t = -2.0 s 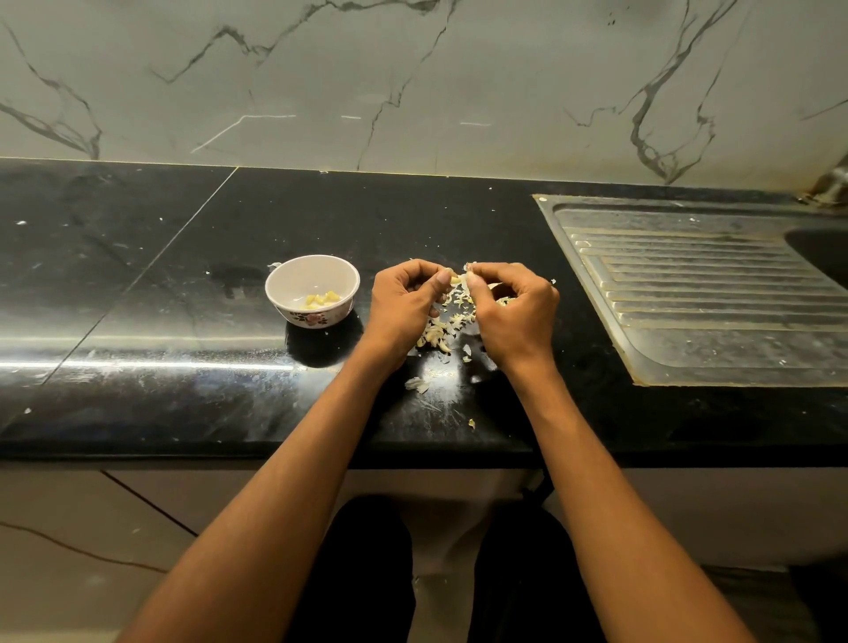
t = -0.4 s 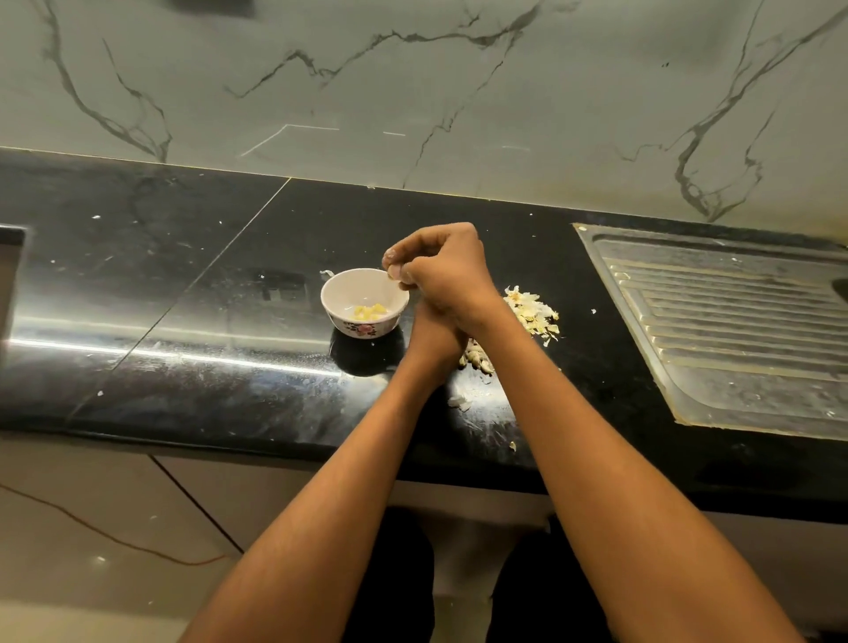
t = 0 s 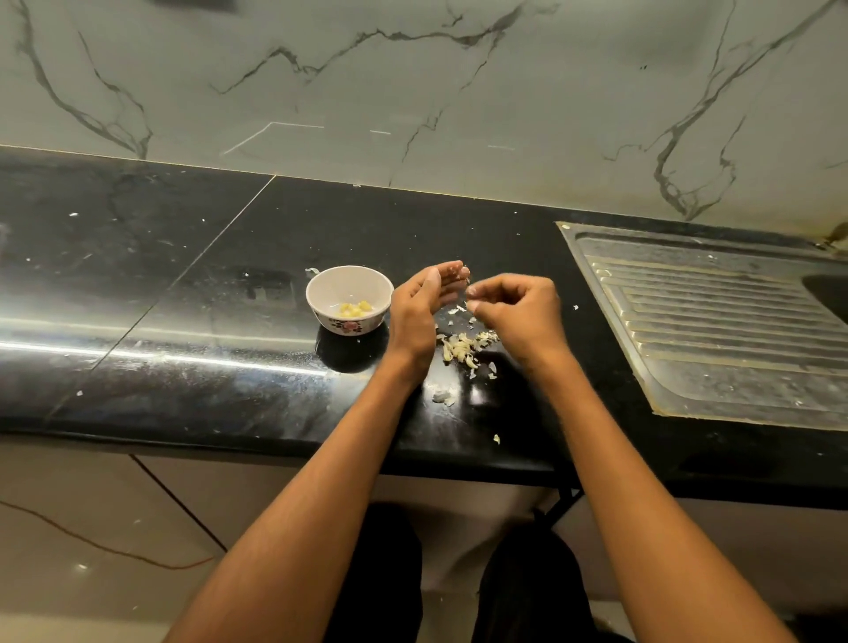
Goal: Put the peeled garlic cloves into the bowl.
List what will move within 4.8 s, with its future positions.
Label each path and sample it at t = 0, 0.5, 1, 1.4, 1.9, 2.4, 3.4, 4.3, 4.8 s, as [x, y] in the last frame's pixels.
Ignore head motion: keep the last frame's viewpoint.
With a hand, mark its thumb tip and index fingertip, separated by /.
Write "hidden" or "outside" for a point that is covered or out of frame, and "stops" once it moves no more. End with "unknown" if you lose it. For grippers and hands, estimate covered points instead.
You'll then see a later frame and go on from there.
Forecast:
garlic clove: hidden [471, 359] [484, 306] [483, 307] [479, 314] [482, 318] [487, 310] stops
left hand: [435, 269]/[460, 267] [451, 289]/[463, 281] [477, 305]/[476, 306] [473, 303]/[477, 310] [469, 303]/[474, 309] [470, 313]/[477, 314] [479, 308]/[481, 304] [483, 314]/[486, 305] [483, 311]/[486, 309]
right hand: [471, 308]/[469, 295] [477, 357]/[478, 360] [478, 316]/[487, 314] [480, 319]/[490, 315] [486, 320]/[485, 317] [485, 325]/[484, 323] [492, 317]/[490, 319] stops

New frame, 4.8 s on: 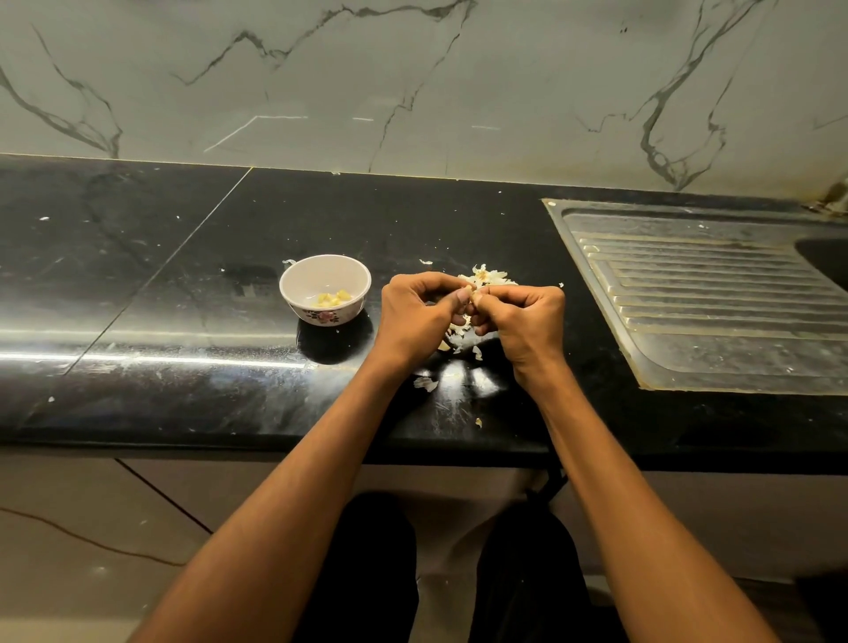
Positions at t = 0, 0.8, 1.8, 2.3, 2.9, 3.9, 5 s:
right hand: [476, 296]/[470, 297] [468, 290]/[465, 299] [467, 309]/[467, 319] [468, 296]/[472, 318] [487, 280]/[478, 303] [472, 293]/[470, 288] [476, 306]/[471, 306]

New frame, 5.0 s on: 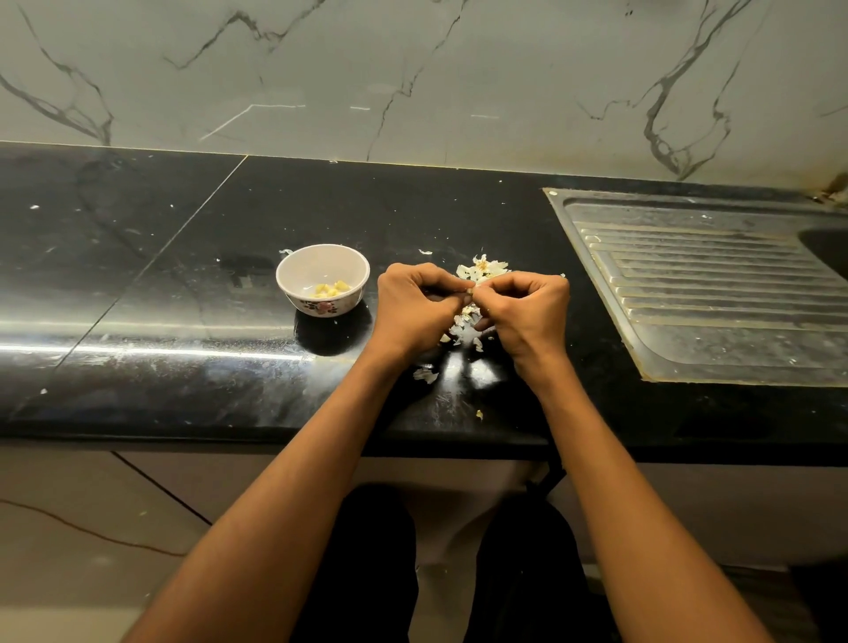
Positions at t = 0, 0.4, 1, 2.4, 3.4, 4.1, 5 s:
garlic clove: [472, 288] [475, 283] [465, 276] [468, 285] [469, 288] [465, 289] [455, 279]
left hand: [464, 297]/[466, 285] [464, 287]/[468, 280] [454, 275]/[465, 273] [460, 290]/[459, 288] [461, 295]/[466, 290] [451, 291]/[462, 293] [447, 270]/[448, 283]

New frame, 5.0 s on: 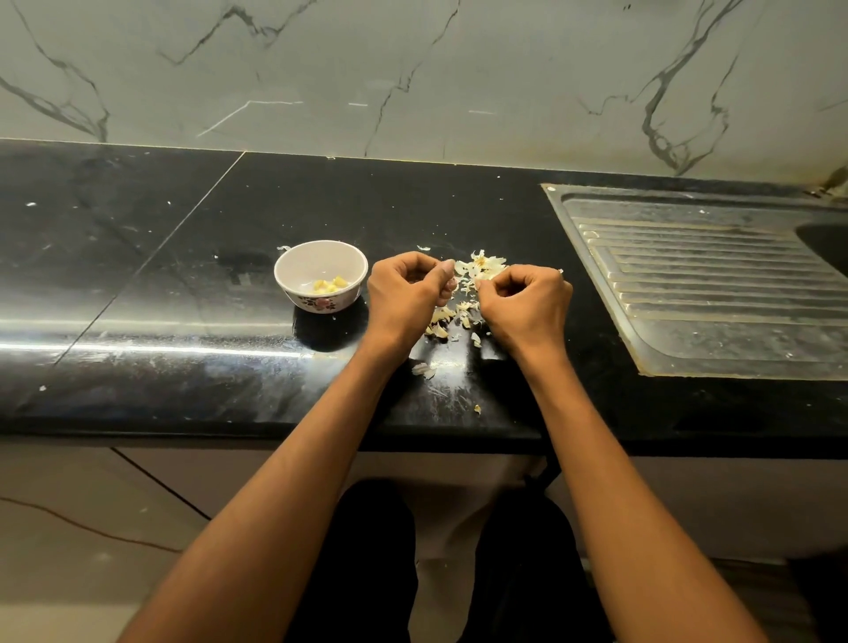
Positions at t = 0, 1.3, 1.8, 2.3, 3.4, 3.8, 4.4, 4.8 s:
garlic clove: [453, 274] [469, 279] [469, 280] [467, 282] [464, 279] [471, 282] stops
left hand: [445, 266]/[446, 279] [461, 281]/[464, 282] [462, 284]/[460, 276] [461, 290]/[460, 279] [452, 290]/[460, 280] [465, 281]/[464, 280] [462, 288]/[463, 277] [462, 291]/[463, 282]
right hand: [486, 284]/[486, 297] [472, 282]/[474, 287] [472, 297]/[468, 279] [469, 292]/[470, 278] [473, 289]/[478, 277] [469, 288]/[471, 285] [475, 283]/[472, 281] [476, 287]/[470, 283]

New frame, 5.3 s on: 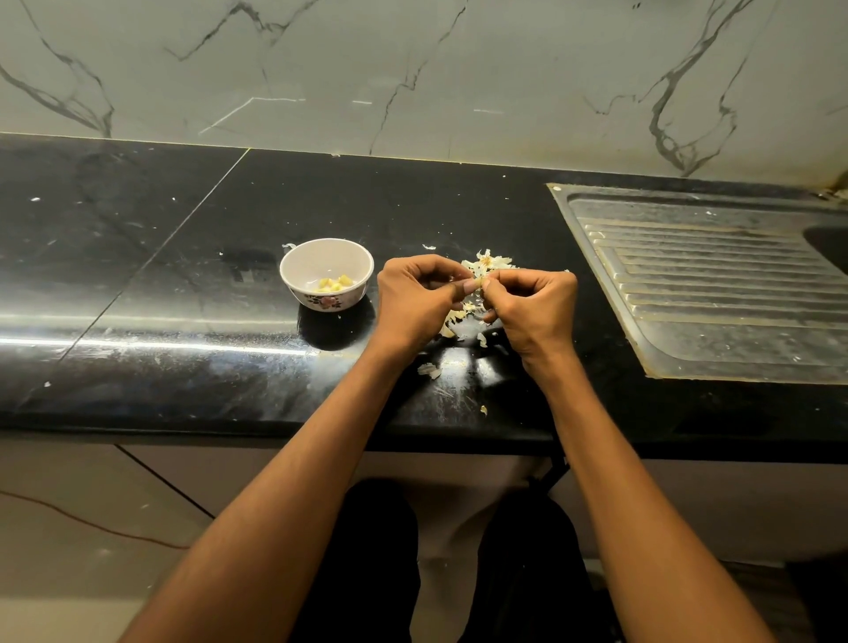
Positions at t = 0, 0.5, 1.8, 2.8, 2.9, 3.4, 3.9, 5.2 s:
left hand: [472, 285]/[466, 279] [470, 289]/[472, 278] [473, 301]/[465, 279] [470, 296]/[461, 274] [470, 298]/[462, 274] [473, 295]/[464, 272] [464, 295]/[457, 273] [445, 277]/[442, 253]
right hand: [483, 282]/[478, 283] [485, 281]/[477, 280] [481, 289]/[478, 289] [494, 293]/[487, 276] [498, 297]/[486, 272] [482, 275]/[482, 275] [478, 287]/[494, 272] [356, 239]/[349, 221]

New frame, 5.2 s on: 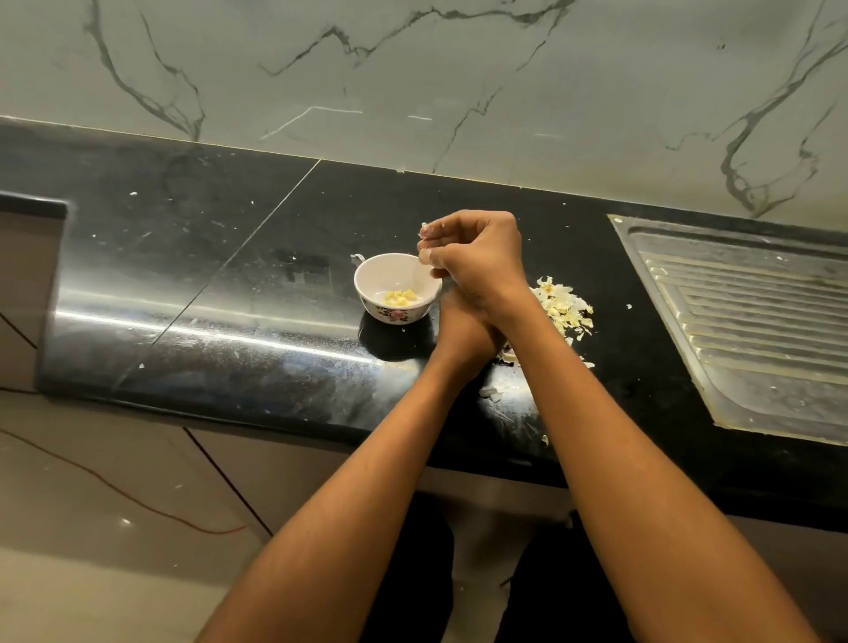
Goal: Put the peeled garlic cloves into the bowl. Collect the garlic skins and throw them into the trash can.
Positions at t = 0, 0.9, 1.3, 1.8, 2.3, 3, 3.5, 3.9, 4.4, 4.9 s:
pile of garlic skins: [559, 309] [557, 313] [539, 314] [546, 317] [547, 320] [547, 320] [575, 326] [549, 343] [555, 331] [573, 319]
left hand: [511, 301]/[509, 278] [489, 259]/[503, 252] [508, 268]/[513, 257] [515, 271]/[509, 251] [502, 273]/[484, 247] [502, 283]/[484, 263] [555, 324]/[552, 302] [488, 348]/[464, 320] [529, 303]/[503, 283] [484, 317]/[459, 297]
right hand: [430, 258]/[426, 240] [477, 361]/[464, 321] [555, 309]/[543, 278] [539, 263]/[522, 278] [487, 290]/[476, 296] [601, 268]/[583, 268] [594, 302]/[572, 302] [560, 307]/[540, 303] [573, 323]/[555, 303] [456, 358]/[461, 309]

